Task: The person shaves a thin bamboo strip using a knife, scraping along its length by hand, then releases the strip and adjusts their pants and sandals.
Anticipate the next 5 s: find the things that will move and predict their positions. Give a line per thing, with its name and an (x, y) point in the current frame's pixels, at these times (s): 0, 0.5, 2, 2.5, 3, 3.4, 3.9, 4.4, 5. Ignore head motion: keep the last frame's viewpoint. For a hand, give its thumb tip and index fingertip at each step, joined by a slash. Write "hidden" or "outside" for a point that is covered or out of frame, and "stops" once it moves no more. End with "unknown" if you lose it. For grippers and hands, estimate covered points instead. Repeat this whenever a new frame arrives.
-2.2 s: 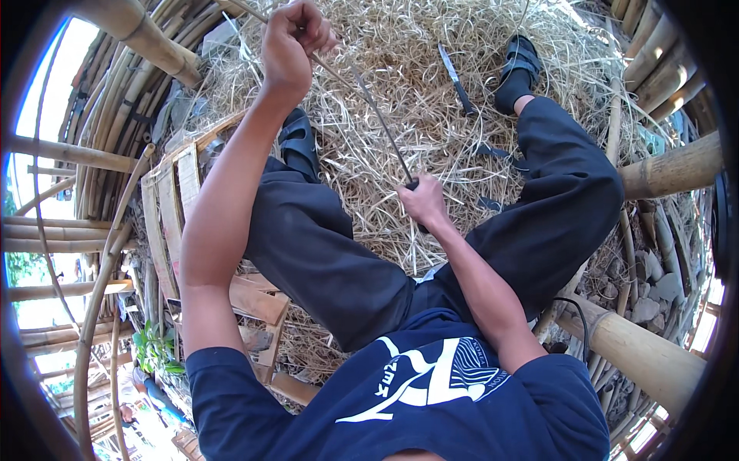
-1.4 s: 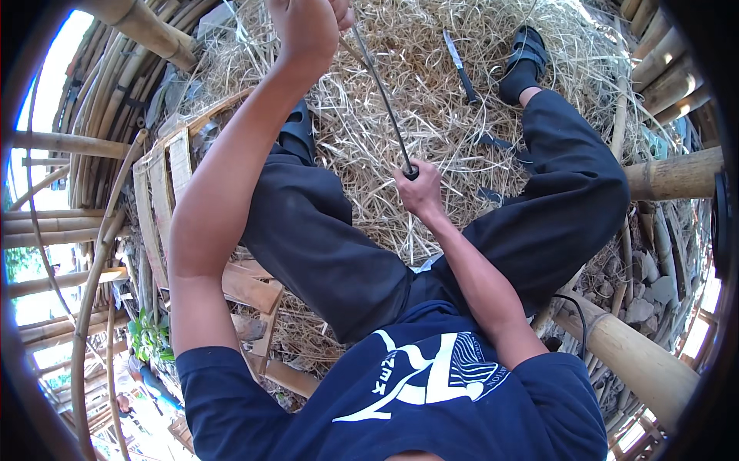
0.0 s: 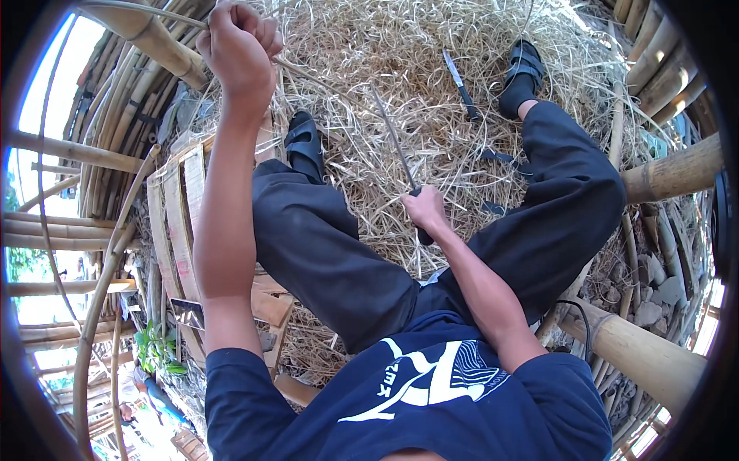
thin bamboo strip: (291, 66) (304, 63) hidden (304, 75) (300, 73) (295, 72) (282, 73) (270, 73) (239, 77)
long black-handled knife: (405, 165) (410, 169) (421, 179) (378, 137) (413, 171) (394, 148) (392, 154) (405, 161) (405, 173)
left hand: outside/(237, 33) outside/(265, 27) (246, 3)/(279, 43) (228, 3)/(261, 43) (220, 2)/(259, 44) (200, 10)/(249, 43) (190, 8)/(237, 44) (169, 12)/(215, 46) (125, 40)/(177, 59)
right hand: (405, 198)/(415, 204) (411, 197)/(422, 208) (428, 197)/(435, 203) (398, 177)/(405, 183) (412, 203)/(418, 208) (406, 191)/(413, 195) (405, 192)/(410, 195) (413, 193)/(421, 197) (407, 195)/(414, 197)

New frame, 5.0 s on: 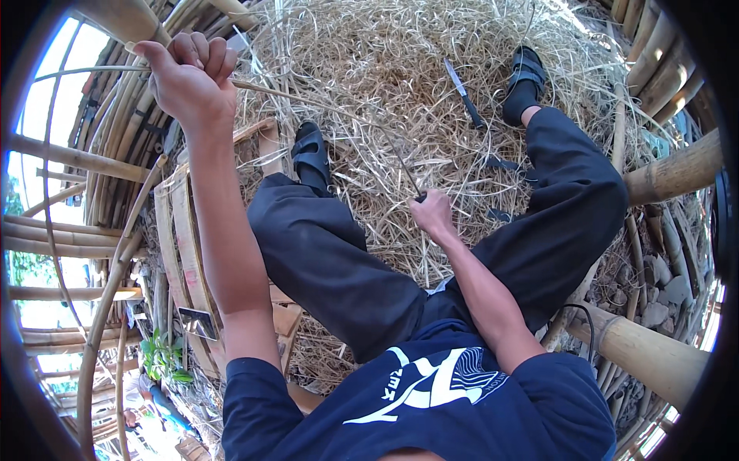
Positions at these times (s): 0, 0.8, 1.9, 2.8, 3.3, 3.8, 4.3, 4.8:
thin bamboo strip: (249, 86) (231, 77) (135, 52) (77, 140) (128, 55) (163, 73) (209, 134) (214, 128)
long black-handled knife: (412, 181) (415, 181) (410, 180) (409, 181) (407, 180) (402, 164) (395, 136) (329, 142)
left hand: (136, 47)/(188, 68) (105, 93)/(190, 61) unknown
right hand: (415, 203)/(422, 205) (421, 210)/(428, 216) (414, 208)/(423, 210) (412, 209)/(419, 213) (412, 209)/(419, 211) (404, 205)/(409, 213) (413, 213)/(420, 218) (372, 220)/(389, 224)

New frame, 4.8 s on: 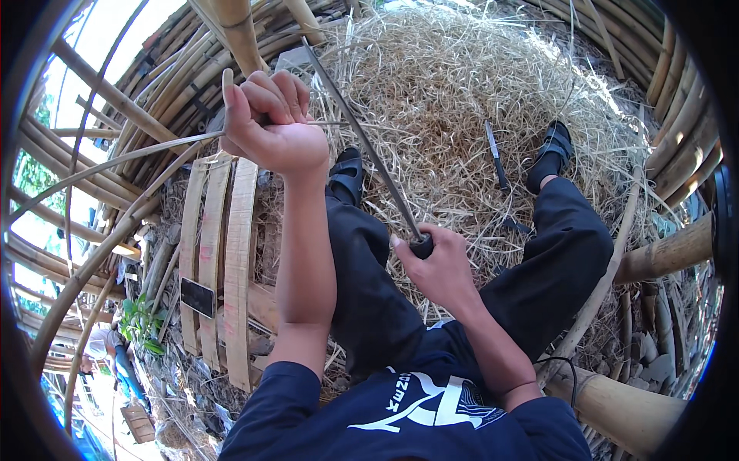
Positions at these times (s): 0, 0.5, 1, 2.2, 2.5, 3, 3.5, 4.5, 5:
thin bamboo strip: (314, 122) (330, 115) (345, 110) (235, 114) (253, 98) (221, 103) (220, 102) (237, 96) (238, 77)
long black-handled knife: (381, 168) (358, 150) (361, 141) (367, 139) (383, 140) (369, 133) (348, 131) (378, 173) (381, 183)
left hand: (224, 87)/(273, 121) (229, 75)/(279, 109) (241, 67)/(288, 106) (253, 64)/(294, 106) (263, 58)/(300, 100) (248, 59)/(281, 100) (247, 59)/(278, 101) (272, 58)/(295, 101) (269, 45)/(299, 88)
right hand: (401, 243)/(413, 251) (398, 225)/(407, 233) (396, 217)/(404, 222) (391, 200)/(396, 202) (391, 198)/(397, 201) (384, 198)/(391, 203) (381, 201)/(388, 204) (392, 202)/(397, 207) (387, 209)/(395, 213)

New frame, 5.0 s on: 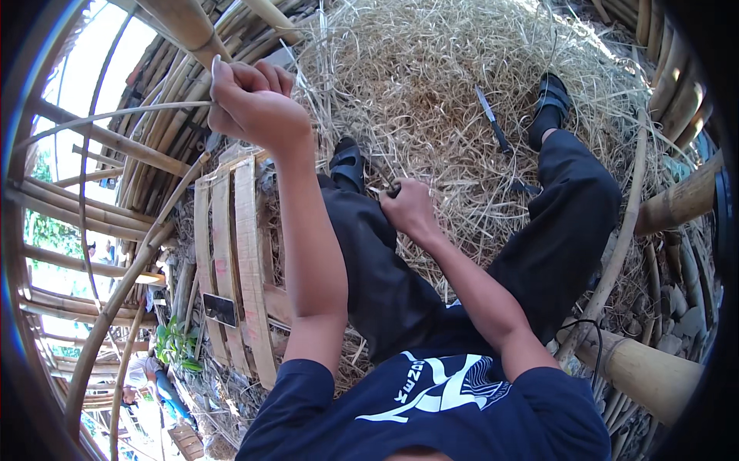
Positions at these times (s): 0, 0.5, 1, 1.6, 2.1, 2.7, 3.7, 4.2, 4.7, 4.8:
thin bamboo strip: (196, 104) (185, 94) (169, 103) (176, 104) (191, 88) (278, 110) (194, 97) (196, 104) (213, 98) (178, 121)
long black-handled knife: (375, 168) (363, 129) (333, 137) (326, 141) (340, 144) (331, 140) (330, 140) (327, 144) (347, 151) (378, 179)
left hand: (217, 67)/(255, 99) (158, 119)/(237, 103) (149, 126)/(216, 117) (145, 119)/(222, 124) (158, 118)/(235, 120) (141, 126)/(221, 120) (163, 115)/(239, 123) (150, 132)/(227, 128) (163, 119)/(240, 125) (143, 133)/(224, 137)

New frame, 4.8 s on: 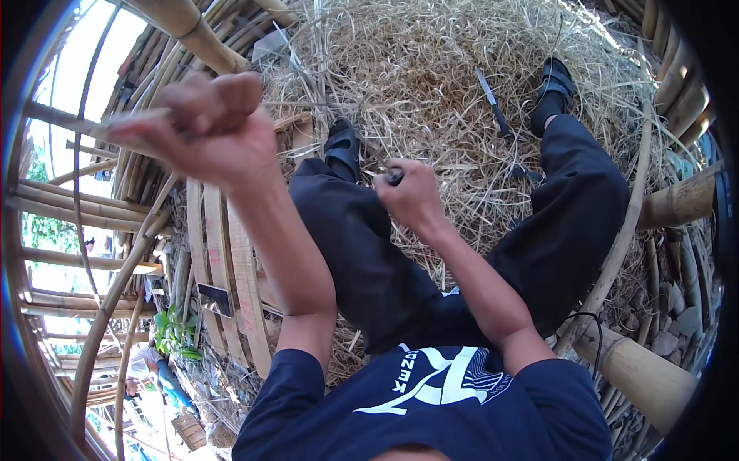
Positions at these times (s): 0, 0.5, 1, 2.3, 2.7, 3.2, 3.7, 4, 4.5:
thin bamboo strip: (156, 114) (252, 110) (265, 127) (285, 116) (284, 119) (290, 114) (290, 112) (295, 119) (297, 117)
long black-handled knife: (375, 164) (403, 148) (355, 135) (368, 169) (326, 128) (351, 145) (365, 166) (365, 138) (364, 137)
left hand: (120, 130)/(206, 127) (127, 142)/(204, 124) (143, 150)/(223, 137) (143, 163)/(226, 139) (136, 168)/(223, 142) (145, 151)/(231, 134) (147, 144)/(236, 133) (158, 137)/(247, 120) (158, 137)/(256, 108)
right hand: (387, 181)/(396, 183) (412, 191)/(423, 196) (383, 188)/(392, 189) (382, 181)/(391, 184) (380, 182)/(387, 181) (380, 184)/(388, 186) (379, 181)/(386, 181) (386, 186)/(395, 186) (385, 188)/(395, 189)

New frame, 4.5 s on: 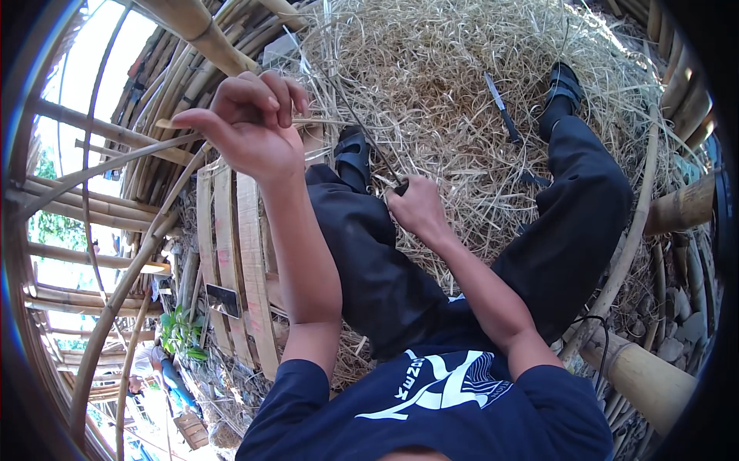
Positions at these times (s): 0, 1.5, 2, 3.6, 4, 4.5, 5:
thin bamboo strip: (305, 121) (273, 129) (259, 140) (229, 105) (278, 83) (284, 117) (273, 118)
long black-handled knife: (372, 141) (426, 164) (400, 142) (473, 94) (452, 99) (412, 123) (384, 149)
left hand: (166, 141)/(264, 111) (128, 162)/(206, 153) (137, 161)/(211, 147) unknown
right hand: (392, 191)/(402, 193) (429, 194)/(434, 199) (408, 186)/(420, 194) (466, 151)/(472, 160) (457, 165)/(462, 177) (430, 190)/(441, 197) (400, 208)/(417, 216)

